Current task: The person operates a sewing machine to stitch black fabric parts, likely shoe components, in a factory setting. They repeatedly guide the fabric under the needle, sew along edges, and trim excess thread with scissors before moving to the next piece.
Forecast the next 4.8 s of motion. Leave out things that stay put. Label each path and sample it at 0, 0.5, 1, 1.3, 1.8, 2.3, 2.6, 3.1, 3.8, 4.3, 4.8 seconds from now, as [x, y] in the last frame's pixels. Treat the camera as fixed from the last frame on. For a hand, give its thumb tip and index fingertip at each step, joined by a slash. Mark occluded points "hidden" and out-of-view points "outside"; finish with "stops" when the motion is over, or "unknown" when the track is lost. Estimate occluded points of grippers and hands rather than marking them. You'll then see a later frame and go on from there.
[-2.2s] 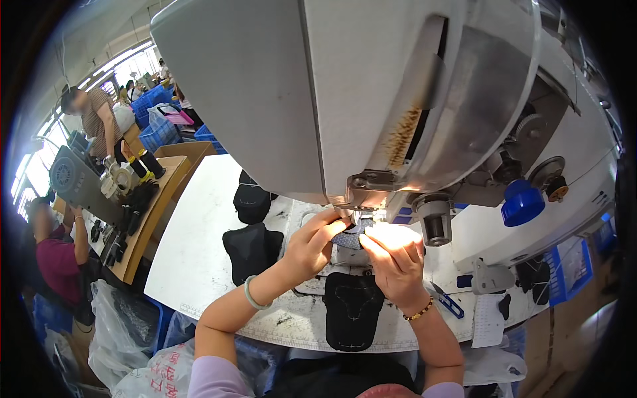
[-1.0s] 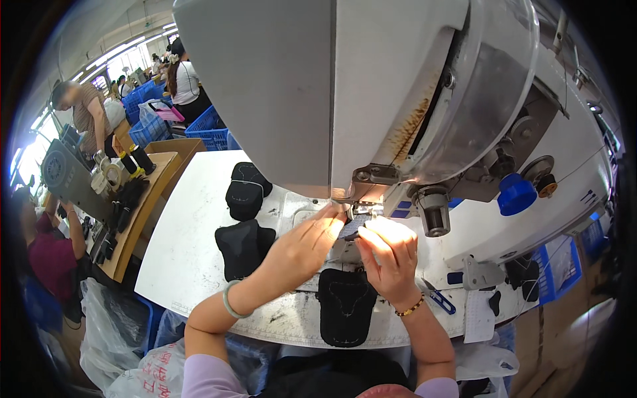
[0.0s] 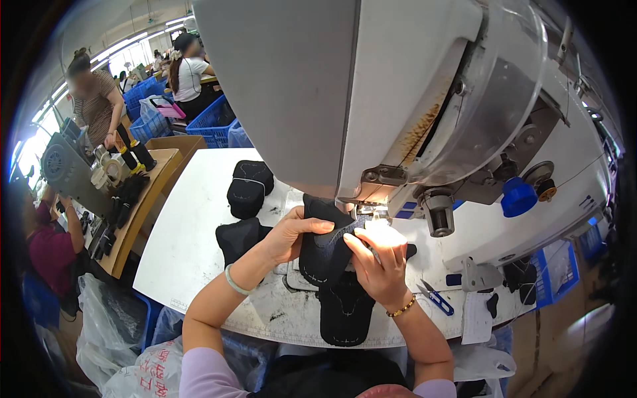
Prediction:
black mesh shoe tongue with patch: [326, 240] [335, 250] [350, 252] [355, 248] [348, 242] [346, 239] [345, 236] [273, 219] [244, 247] stops
black mesh shoe tongue: [346, 310] [346, 310] [346, 310] [346, 310] [346, 310] [346, 310] [346, 310] [346, 310] [346, 310] [351, 308] [350, 290]
small black T-shaped patch: [410, 250] [410, 250] [410, 250] [410, 250] [410, 250] [410, 250] [410, 250] [410, 250] [400, 252] [400, 251] [354, 276]
left hand: [325, 227]/[334, 213] [326, 232]/[339, 231] [346, 244]/[347, 229] [357, 244]/[357, 233] [346, 227]/[344, 217] [335, 215]/[343, 218] [327, 207]/[337, 200] [255, 207]/[259, 211] [322, 291]/[325, 266] [339, 289]/[334, 279] [348, 268]/[348, 252]
right hand: [353, 251]/[346, 238] [368, 256]/[358, 249] [378, 253]/[378, 237] [379, 247]/[384, 228] [389, 243]/[379, 231] [390, 246]/[378, 235] [390, 243]/[384, 236] [419, 228]/[417, 218] [407, 254]/[410, 239] [408, 246]/[411, 239] [364, 271]/[378, 253]

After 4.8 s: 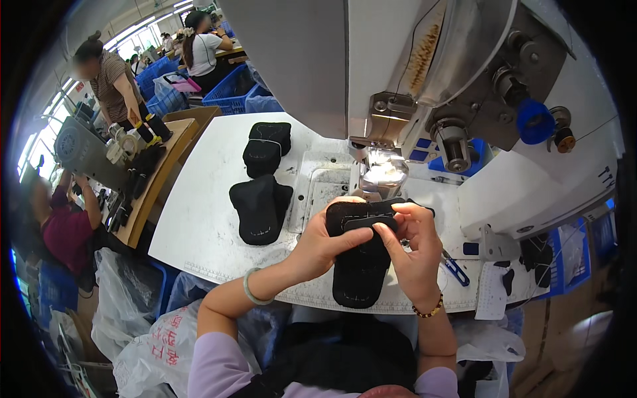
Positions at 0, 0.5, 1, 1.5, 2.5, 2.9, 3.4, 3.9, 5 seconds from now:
black mesh shoe tongue: [362, 241] [359, 239] [359, 236] [351, 221] [361, 193] [363, 193] [359, 185] stops
small black T-shaped patch: [367, 227] [363, 225] [361, 221] [344, 202] [353, 170] [353, 174] [347, 171] [343, 167] [339, 187]
left hand: [362, 222]/[363, 207] [362, 226]/[363, 210] [359, 219]/[363, 211] [342, 199]/[349, 197] [352, 158]/[360, 156] [354, 165]/[361, 164] [351, 156]/[357, 150] [348, 157]/[358, 158] [337, 177]/[352, 178]
right hand: [379, 227]/[394, 208] [376, 219]/[396, 209] [376, 222]/[394, 208] [374, 239]/[359, 229] [370, 209]/[371, 182] [383, 216]/[372, 184] [392, 214]/[376, 194] [400, 210]/[384, 190] [407, 177]/[404, 168]

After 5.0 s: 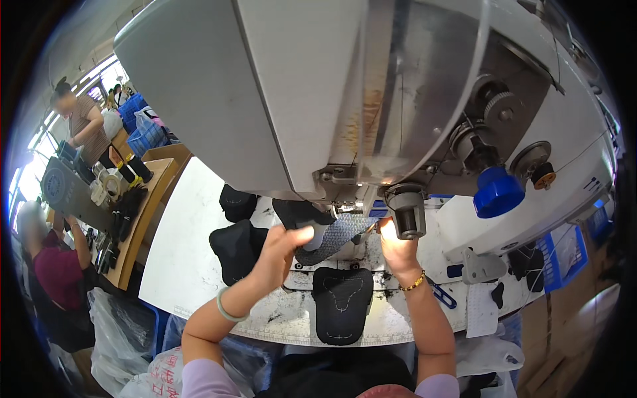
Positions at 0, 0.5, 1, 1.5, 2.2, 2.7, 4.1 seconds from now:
black mesh shoe tongue: [325, 231] [328, 235] [330, 233] [328, 234] [337, 232] [334, 230] [341, 221]
small black T-shaped patch: [313, 231] [321, 236] [330, 235] [329, 233] [342, 232] hidden hidden
left hand: [307, 224]/[323, 222] [325, 224]/[325, 214] [331, 224]/[333, 221] [316, 254]/[325, 246] [331, 251]/[340, 240] [316, 232]/[329, 220] [318, 240]/[335, 224]
right hand: [381, 213]/[377, 205] [366, 246]/[364, 237] [364, 247]/[364, 237] [361, 248]/[356, 245] [368, 246]/[359, 241] [355, 247]/[342, 232] [351, 241]/[350, 228]

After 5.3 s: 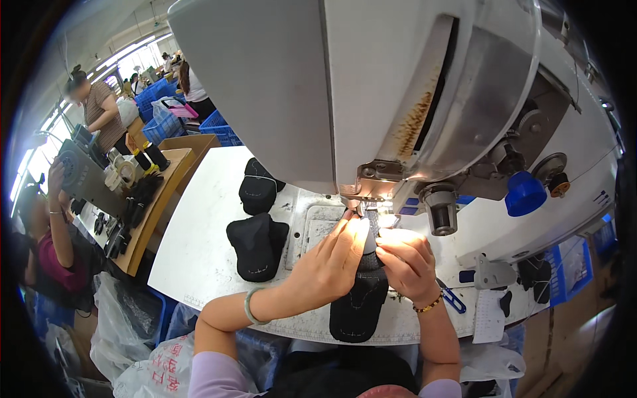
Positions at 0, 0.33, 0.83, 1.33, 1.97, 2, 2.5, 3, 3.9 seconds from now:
black mesh shoe tongue: [369, 239] [365, 228] [356, 224] [361, 222] [334, 223] [335, 222] [343, 235] [346, 236] [368, 240]
small black T-shaped patch: [367, 237] [361, 229] hidden hidden [341, 213] [341, 212] [344, 214] [337, 218] [352, 234]
left hand: [346, 251]/[360, 226] [343, 240]/[355, 219] [336, 222]/[348, 208] [327, 226]/[350, 214] [343, 204]/[351, 199] [342, 204]/[351, 199] [344, 219]/[354, 207] [343, 217]/[351, 208] [362, 234]/[365, 228]
right hand: [379, 257]/[379, 252] [374, 257]/[370, 245] [374, 241]/[366, 228] [372, 239]/[370, 226] [375, 232]/[375, 218] [375, 232]/[374, 219] [361, 250]/[354, 239] [373, 252]/[362, 242] [387, 250]/[389, 228]

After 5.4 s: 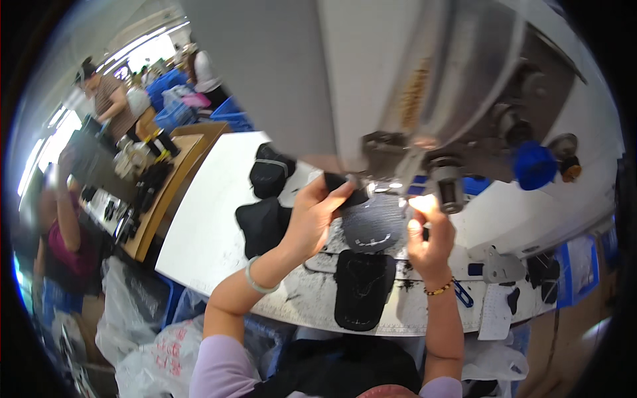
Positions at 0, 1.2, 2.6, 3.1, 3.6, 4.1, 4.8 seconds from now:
black mesh shoe tongue: [366, 215] [263, 229] stops
black mesh shoe tongue: [362, 290] [366, 291] [360, 262] [359, 258] [361, 255] [344, 248] [362, 224]
small black T-shaped patch: [353, 196] [262, 218] stops
small black T-shaped patch: hidden [420, 236] [367, 241] [365, 237] [364, 234] [339, 226] [355, 197]
left hand: [347, 182]/[355, 178] [356, 283]/[356, 257] [366, 242]/[373, 237] [362, 240]/[370, 234] [360, 231]/[367, 231] [335, 220]/[344, 221] [352, 190]/[357, 180]
right hand: [410, 221]/[416, 204] [423, 241]/[430, 227] [381, 242]/[397, 244] [377, 239]/[391, 242] [384, 240]/[400, 242] [370, 260]/[352, 244] [381, 243]/[369, 212]

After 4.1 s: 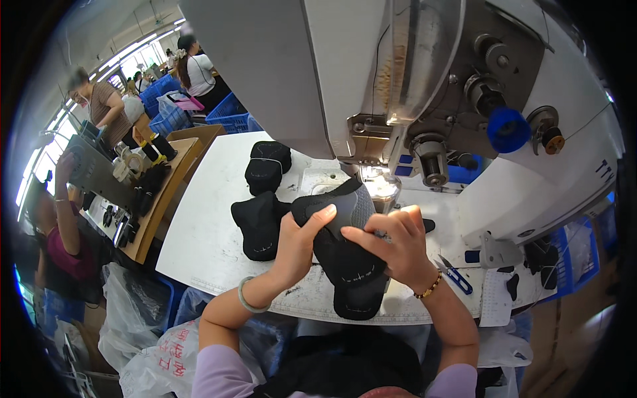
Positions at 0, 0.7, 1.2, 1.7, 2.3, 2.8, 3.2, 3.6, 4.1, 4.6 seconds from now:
black mesh shoe tongue: [339, 233] [357, 213] [353, 213] [353, 206] [354, 202] [352, 202] [351, 201] [353, 204] [355, 203] [356, 199]
small black T-shaped patch: [334, 214] [349, 187] [345, 187] [342, 187] [334, 189] [333, 200] [339, 201] [349, 208] [357, 204] [355, 200]
left hand: [330, 209]/[339, 210] [345, 180]/[350, 171] [349, 180]/[355, 179] [342, 182]/[349, 178] [343, 182]/[351, 185] [329, 192]/[344, 205] [339, 187]/[345, 177] [346, 194]/[350, 189] [346, 191]/[356, 194] [345, 224]/[358, 208]
right hand: [366, 248]/[348, 232] [376, 232]/[362, 200] [381, 229]/[363, 197] [398, 224]/[379, 203] [408, 218]/[390, 202] [403, 202]/[397, 184] [398, 210]/[391, 200] [395, 209]/[391, 199] [388, 218]/[383, 209] [388, 218]/[379, 212]

